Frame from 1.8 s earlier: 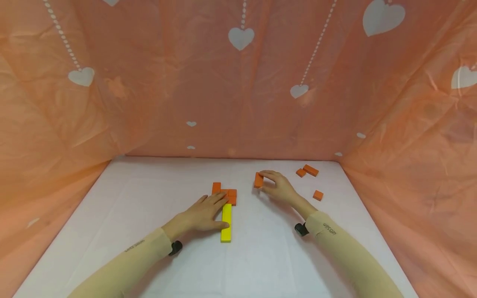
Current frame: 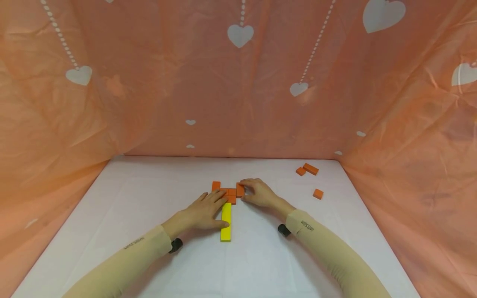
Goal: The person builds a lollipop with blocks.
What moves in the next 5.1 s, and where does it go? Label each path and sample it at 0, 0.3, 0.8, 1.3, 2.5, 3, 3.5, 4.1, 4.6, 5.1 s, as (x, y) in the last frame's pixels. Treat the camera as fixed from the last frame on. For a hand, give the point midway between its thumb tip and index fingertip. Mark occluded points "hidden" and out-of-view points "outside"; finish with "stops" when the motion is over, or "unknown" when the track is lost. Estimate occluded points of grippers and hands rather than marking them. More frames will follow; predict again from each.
small orange square block: (318, 194) (318, 194) (318, 194) (318, 194) (319, 193) (317, 192) (293, 178) (254, 173) (234, 177) (229, 180)
right hand: (237, 190) (237, 191) (237, 191) (244, 184) (315, 191) (314, 191) (290, 178) (250, 173) (230, 177) (224, 180)

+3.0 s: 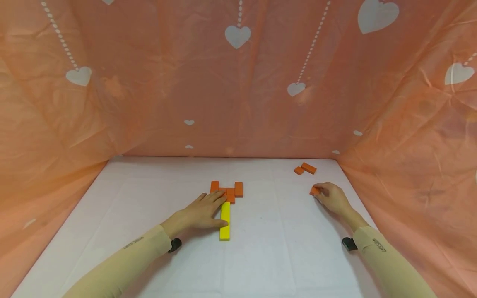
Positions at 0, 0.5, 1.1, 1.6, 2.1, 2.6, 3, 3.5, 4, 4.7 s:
small orange square block: (315, 191) (291, 177) (252, 172) (232, 177) (228, 179) (225, 181) (224, 184) stops
right hand: (312, 190) (288, 177) (249, 172) (229, 177) (223, 179) (220, 181) stops

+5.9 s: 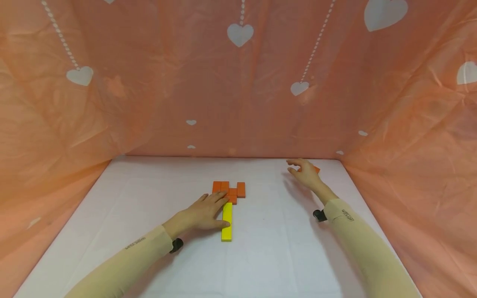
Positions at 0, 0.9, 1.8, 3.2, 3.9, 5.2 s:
small orange square block: hidden (301, 171) (290, 170) (233, 182) stops
right hand: (285, 165) (301, 172) (288, 170) (231, 183) (231, 186) (238, 186)

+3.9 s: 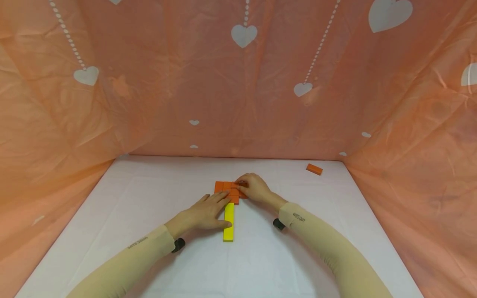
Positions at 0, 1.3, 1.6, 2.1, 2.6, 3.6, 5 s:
orange rectangular block: (315, 169) (315, 169) (315, 169) (315, 169) (315, 169) (314, 169) (273, 164)
right hand: (233, 186) (240, 186) (240, 186) (251, 179) (296, 169) (315, 170) (274, 165)

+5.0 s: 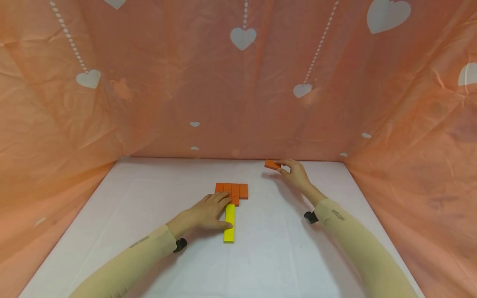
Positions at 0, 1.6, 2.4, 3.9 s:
orange rectangular block: (273, 165) (231, 179) stops
right hand: (274, 166) (232, 178) (232, 178) unknown

